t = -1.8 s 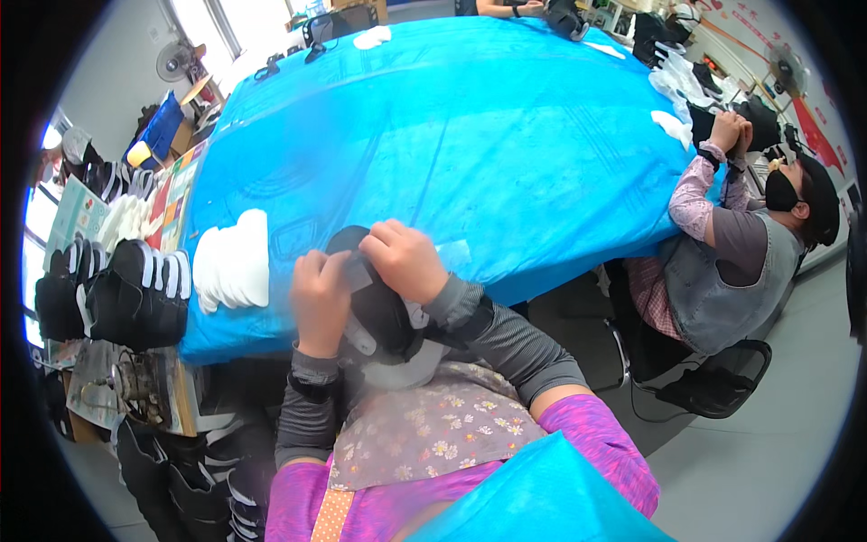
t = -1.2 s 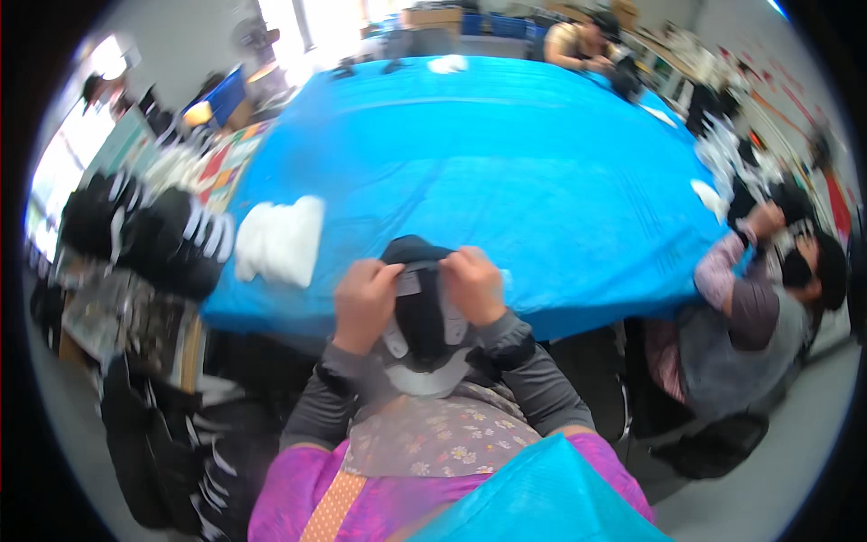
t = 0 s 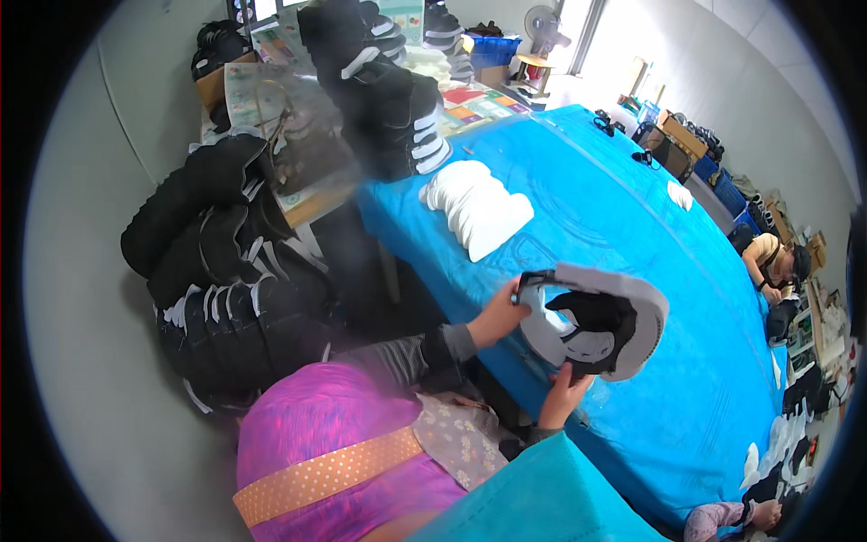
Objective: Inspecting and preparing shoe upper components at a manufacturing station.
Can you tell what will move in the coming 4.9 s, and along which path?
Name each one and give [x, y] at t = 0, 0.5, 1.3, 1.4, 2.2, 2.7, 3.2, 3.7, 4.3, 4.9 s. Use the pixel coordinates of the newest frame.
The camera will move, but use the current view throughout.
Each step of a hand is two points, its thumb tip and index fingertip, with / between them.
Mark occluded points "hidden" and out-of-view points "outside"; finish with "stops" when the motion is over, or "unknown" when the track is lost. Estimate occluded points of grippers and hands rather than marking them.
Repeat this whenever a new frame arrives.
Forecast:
black shoe upper with gray lining: [591, 322] [611, 319] [646, 287] [636, 288] [648, 288] [640, 278] stops
left hand: [529, 311]/[530, 280] [558, 317]/[558, 286] [615, 289]/[612, 279] [614, 288]/[610, 288] [612, 295]/[608, 295] [609, 294]/[600, 298] [609, 291]/[600, 296] [608, 298]/[600, 297] [607, 296]/[600, 298] [614, 287]/[604, 291]
right hand: [567, 365]/[581, 357] [595, 345]/[602, 339] [633, 315]/[640, 308] [633, 313]/[644, 305] [634, 318]/[635, 317] stops

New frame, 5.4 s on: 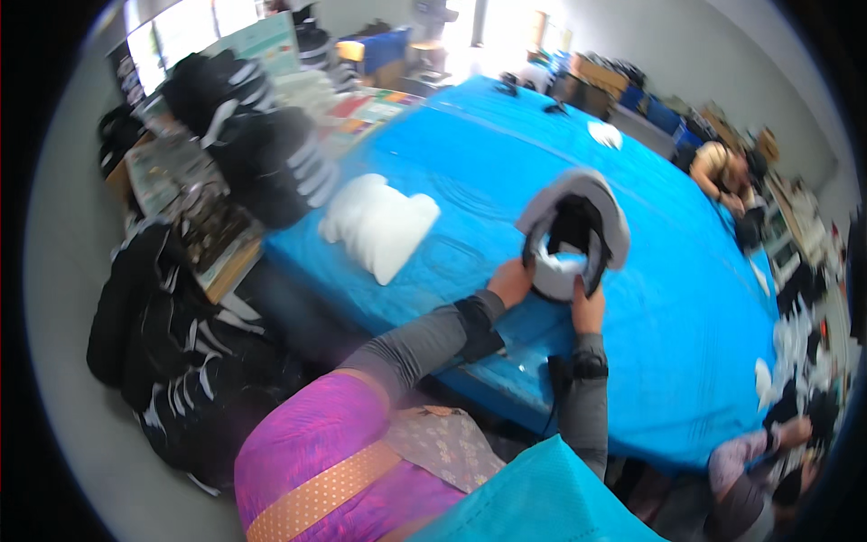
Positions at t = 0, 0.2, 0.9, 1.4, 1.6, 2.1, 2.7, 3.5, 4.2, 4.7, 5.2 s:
black shoe upper with gray lining: [572, 237] [565, 229] [561, 222] [577, 230] [563, 235] [558, 231] [562, 244] [568, 234] [567, 236] [560, 227] [560, 227]
left hand: [535, 264]/[525, 273] [528, 258]/[523, 259] [537, 253]/[537, 266] [551, 264]/[545, 283] [548, 259]/[544, 277] [546, 263]/[544, 277] [550, 267]/[546, 290] [543, 255]/[541, 254] [540, 263]/[522, 270] [534, 260]/[529, 270] [534, 260]/[532, 268]
right hand: [578, 278]/[586, 271] [581, 275]/[585, 270] [586, 274]/[593, 266] [585, 273]/[574, 273] [577, 273]/[568, 274] [565, 274]/[555, 285] [567, 275]/[556, 285] [582, 274]/[576, 277] stops

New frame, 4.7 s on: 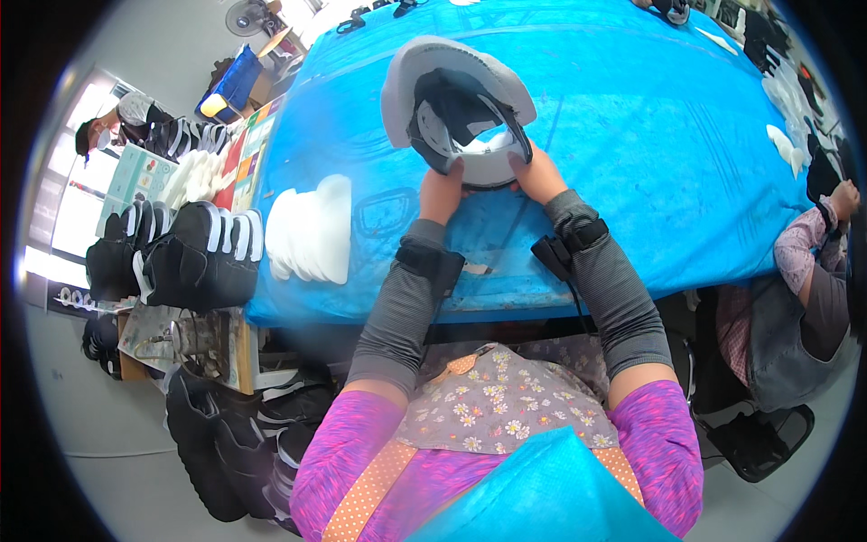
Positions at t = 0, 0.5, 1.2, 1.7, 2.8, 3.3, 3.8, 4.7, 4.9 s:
black shoe upper with gray lining: [461, 111] [460, 112] [460, 112] [462, 111] [461, 110] [461, 110] [461, 111] [455, 128] [477, 125]
left hand: [458, 160]/[464, 171] [459, 161]/[465, 168] [458, 161]/[464, 166] [460, 160]/[463, 164] [459, 159]/[465, 166] [460, 159]/[463, 165] [460, 160]/[462, 165] [466, 167]/[458, 186] [471, 172]/[465, 183]
right hand: [512, 156]/[509, 142] [511, 156]/[508, 144] [510, 155]/[508, 146] [512, 154]/[509, 145] [512, 154]/[510, 147] [511, 154]/[508, 147] [511, 154]/[509, 146] [504, 173]/[510, 147] [511, 174]/[513, 149]

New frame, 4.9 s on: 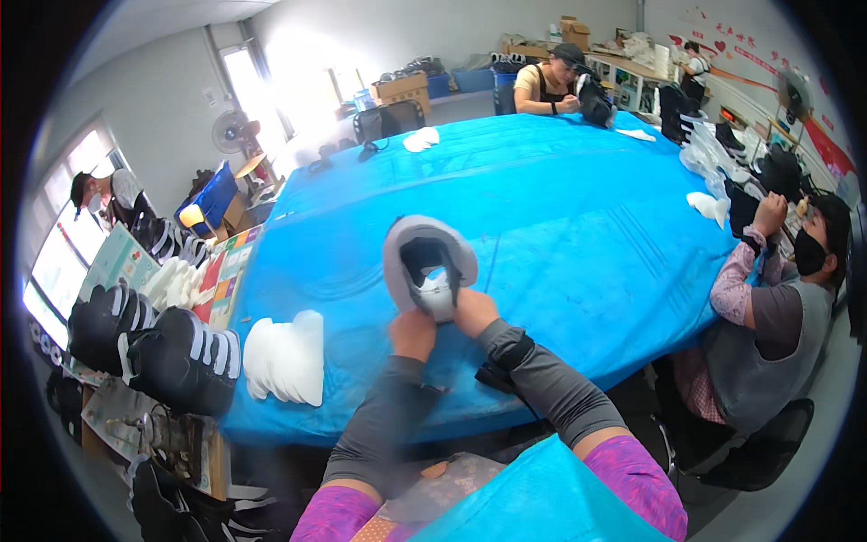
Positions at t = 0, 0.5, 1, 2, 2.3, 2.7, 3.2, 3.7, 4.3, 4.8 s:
black shoe upper with gray lining: [428, 267] [413, 261] [431, 256] [439, 248] [438, 251] [429, 252] [448, 257] [453, 257] [427, 248] [458, 253]
black shoe upper with gray trim: hidden hidden hidden hidden [393, 184] [393, 184] [589, 244] [663, 248] stops
left hand: [425, 308]/[421, 318] [420, 299]/[416, 310] [424, 300]/[423, 313] [424, 299]/[426, 302] [425, 302]/[425, 304] [416, 295]/[420, 301] [418, 295]/[420, 297] [418, 293]/[422, 297] [414, 289]/[421, 292] [428, 292]/[432, 296]
right hand: [459, 306]/[460, 284] [453, 294]/[461, 284] [461, 288]/[463, 285] [467, 281]/[467, 288] [464, 285]/[465, 291] [458, 305]/[460, 293] [545, 244]/[551, 225] [663, 196]/[680, 193] [488, 258]/[473, 260] [472, 273]/[471, 273]

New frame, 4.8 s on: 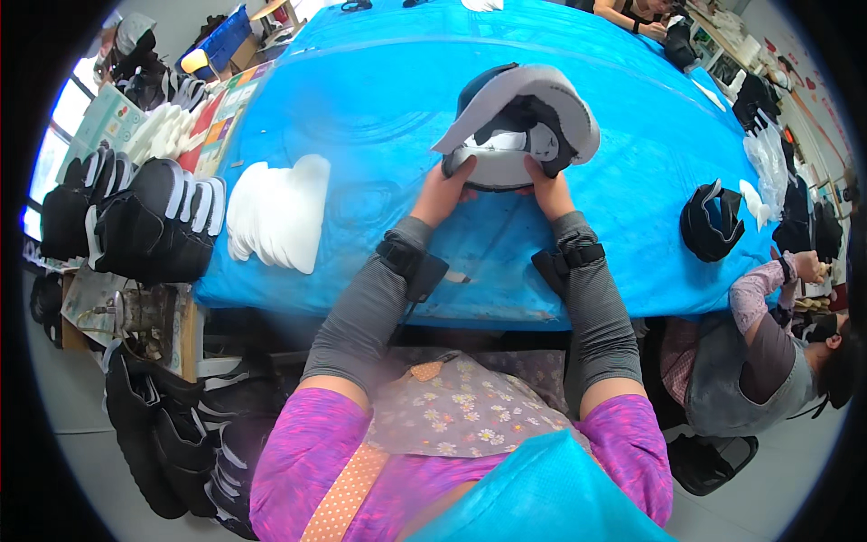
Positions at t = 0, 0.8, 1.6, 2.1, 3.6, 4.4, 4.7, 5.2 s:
black shoe upper with gray lining: [518, 127] [528, 136] [508, 138] [508, 137] [508, 136] [496, 126] [491, 135] [508, 131]
left hand: [472, 160]/[472, 166] [480, 163]/[480, 161] [472, 163]/[471, 164] [470, 163]/[470, 167] [471, 163]/[471, 169] [456, 150]/[426, 119] [440, 156]/[410, 133] [456, 157]/[424, 141]

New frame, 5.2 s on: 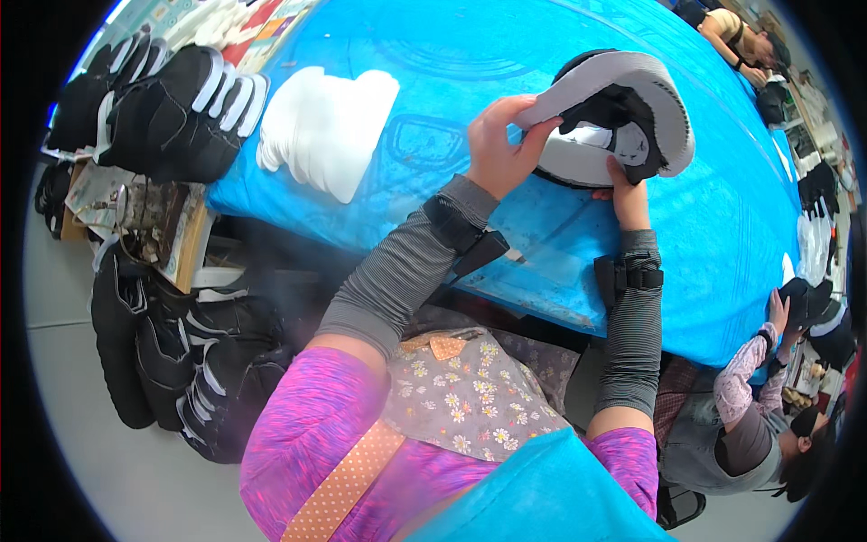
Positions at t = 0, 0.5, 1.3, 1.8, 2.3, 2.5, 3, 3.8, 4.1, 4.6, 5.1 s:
black shoe upper with gray lining: [610, 119] [614, 121] [617, 123] [617, 123] [613, 120] [615, 120] [605, 113] [597, 104] [605, 108] [613, 105] [618, 96]
left hand: [555, 127]/[530, 98] [559, 125]/[540, 106] [565, 126]/[542, 114] [561, 125]/[540, 108] [560, 124]/[535, 95] [566, 129]/[550, 100] [541, 107]/[543, 89] [553, 137]/[555, 140] [555, 133]/[556, 142] [560, 139]/[554, 152] [563, 142]/[553, 157]

